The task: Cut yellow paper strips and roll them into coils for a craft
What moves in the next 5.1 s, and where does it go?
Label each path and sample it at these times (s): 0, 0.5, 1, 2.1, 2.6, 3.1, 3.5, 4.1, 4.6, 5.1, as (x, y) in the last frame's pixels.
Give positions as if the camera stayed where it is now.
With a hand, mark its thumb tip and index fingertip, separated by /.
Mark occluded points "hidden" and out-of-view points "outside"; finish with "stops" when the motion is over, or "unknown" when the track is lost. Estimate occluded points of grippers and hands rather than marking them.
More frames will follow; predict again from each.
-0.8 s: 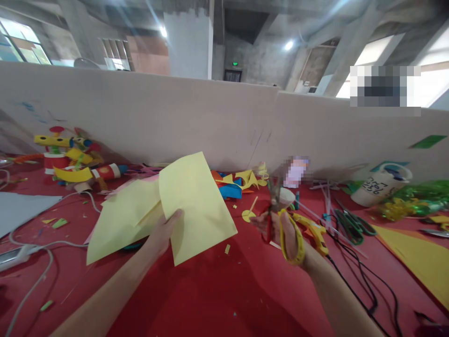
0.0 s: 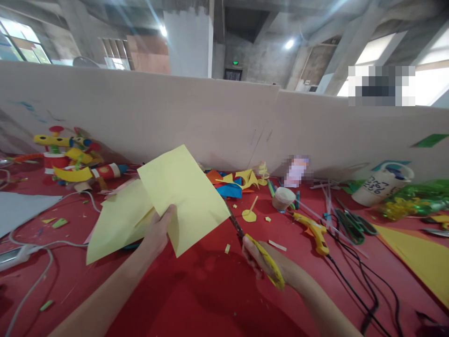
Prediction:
pale yellow paper sheet: (184, 198) (185, 199) (185, 199) (182, 198) (186, 199) (195, 202) stops
left hand: (175, 207)/(175, 202) (176, 207)/(177, 202) (176, 207)/(177, 202) (175, 207)/(176, 202) (177, 207)/(178, 203) (180, 208)/(181, 203) (180, 208)/(182, 203) (179, 207)/(180, 203) (183, 210)/(183, 202) (186, 211)/(185, 204)
right hand: (243, 239)/(250, 263) (242, 239)/(251, 263) (242, 239)/(252, 259) (243, 237)/(255, 256) (243, 239)/(250, 273) unknown

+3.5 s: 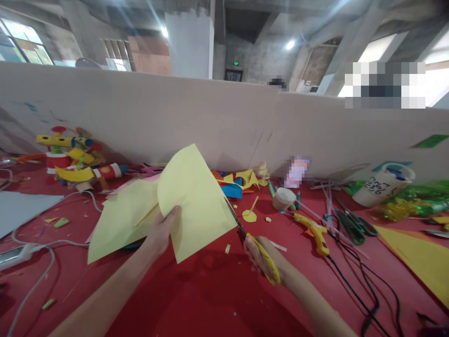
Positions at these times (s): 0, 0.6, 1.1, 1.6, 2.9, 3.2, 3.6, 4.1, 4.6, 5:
left hand: (181, 208)/(182, 203) (179, 207)/(181, 203) (184, 210)/(184, 202) (186, 211)/(185, 204) (186, 212)/(186, 207) (187, 212)/(186, 205) (187, 212)/(187, 207) (186, 212)/(186, 207) (190, 215)/(190, 210) (191, 216)/(192, 210)
right hand: (243, 236)/(252, 255) (242, 238)/(255, 255) (244, 238)/(248, 267) (244, 238)/(247, 267) (245, 236)/(245, 261) unknown

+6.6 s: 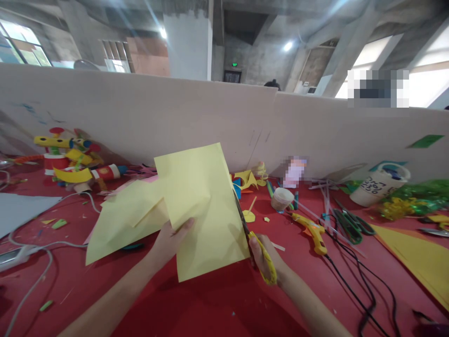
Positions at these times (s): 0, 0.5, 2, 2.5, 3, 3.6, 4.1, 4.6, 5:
pale yellow paper sheet: (203, 209) (203, 209) (204, 224) (204, 224) (205, 224) (211, 231) stops
left hand: (194, 220)/(195, 215) (194, 221)/(196, 215) (190, 218)/(190, 208) (190, 217)/(190, 208) (190, 218)/(191, 208) (195, 222)/(195, 212) stops

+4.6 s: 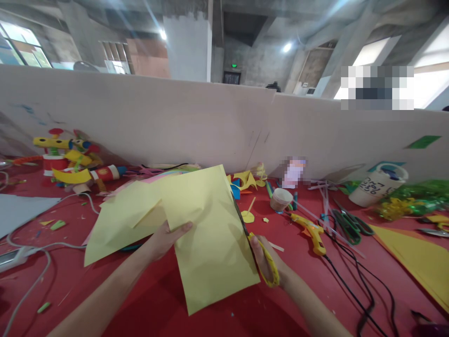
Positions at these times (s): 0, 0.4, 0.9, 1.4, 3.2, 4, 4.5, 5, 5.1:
pale yellow paper sheet: (209, 232) (210, 232) (211, 233) (211, 238) (214, 243) (216, 250) (220, 254) (220, 261) (221, 262)
left hand: (193, 223)/(194, 213) (193, 223)/(195, 213) (193, 223)/(195, 214) (197, 228)/(200, 223) (199, 233)/(205, 228) (202, 238)/(208, 232) (204, 242)/(209, 235) (204, 249)/(210, 241) (204, 252)/(210, 244)
right hand: (249, 235)/(247, 258) (250, 234)/(253, 257) (246, 233)/(254, 254) (249, 233)/(250, 254) (249, 231)/(252, 252) (253, 231)/(254, 252) (254, 230)/(258, 250) stops

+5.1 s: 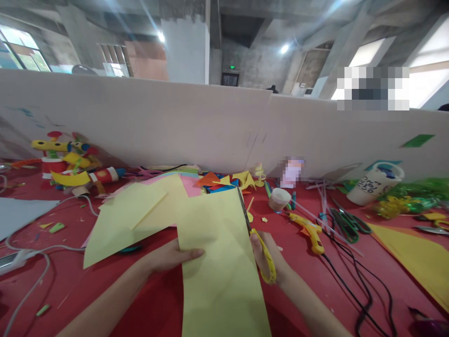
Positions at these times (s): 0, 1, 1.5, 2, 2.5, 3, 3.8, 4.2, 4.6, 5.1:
pale yellow paper sheet: (220, 262) (143, 228) (145, 223) stops
scissors with yellow and red handles: (255, 234) (283, 238) (280, 234) (276, 228) stops
long thin yellow paper strip: hidden (235, 245) (235, 245) (236, 248) (240, 250) (261, 273) (244, 278) (235, 284) (233, 282) (219, 277)
left hand: (203, 253)/(209, 245) (150, 202)/(144, 195) (209, 213)/(221, 210) (218, 211)/(218, 215) (217, 216)/(220, 217) (219, 229)/(222, 233) (217, 231)/(220, 230) (221, 231)/(220, 229) (225, 231)/(219, 228) (219, 224)/(215, 219)
right hand: (247, 232)/(256, 250) (281, 236)/(291, 246) (279, 231)/(286, 235) (258, 227)/(257, 227) (228, 220)/(225, 221) (229, 229)/(226, 229) (224, 234)/(223, 236) (222, 231)/(225, 233) (224, 226)/(225, 228) (225, 229)/(222, 226)

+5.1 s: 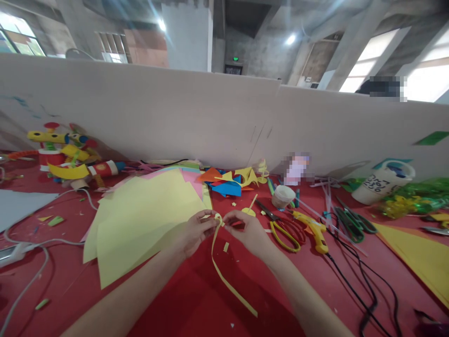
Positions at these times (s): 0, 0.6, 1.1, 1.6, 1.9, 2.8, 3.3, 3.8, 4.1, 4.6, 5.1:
long thin yellow paper strip: (220, 274) (214, 274) (209, 273) (199, 262) (198, 268) (195, 265) (197, 261) (193, 261) stops
left hand: (221, 221)/(216, 215) (221, 224)/(220, 218) (223, 226)/(222, 217) (219, 222)/(220, 220) (220, 224)/(223, 227) (220, 225)/(223, 227) (225, 232)/(226, 233) (224, 237)/(224, 237) (224, 235)/(224, 240) (224, 237)/(220, 245) (218, 244)/(219, 247)
right hand: (227, 226)/(224, 222) (225, 225)/(221, 226) (226, 222)/(224, 221) (224, 225)/(220, 225) (226, 223)/(222, 223) (226, 220)/(224, 222) (228, 230)/(229, 234) (231, 231)/(231, 236) (232, 231)/(230, 236) (230, 232)/(229, 236) (227, 237)/(226, 241)

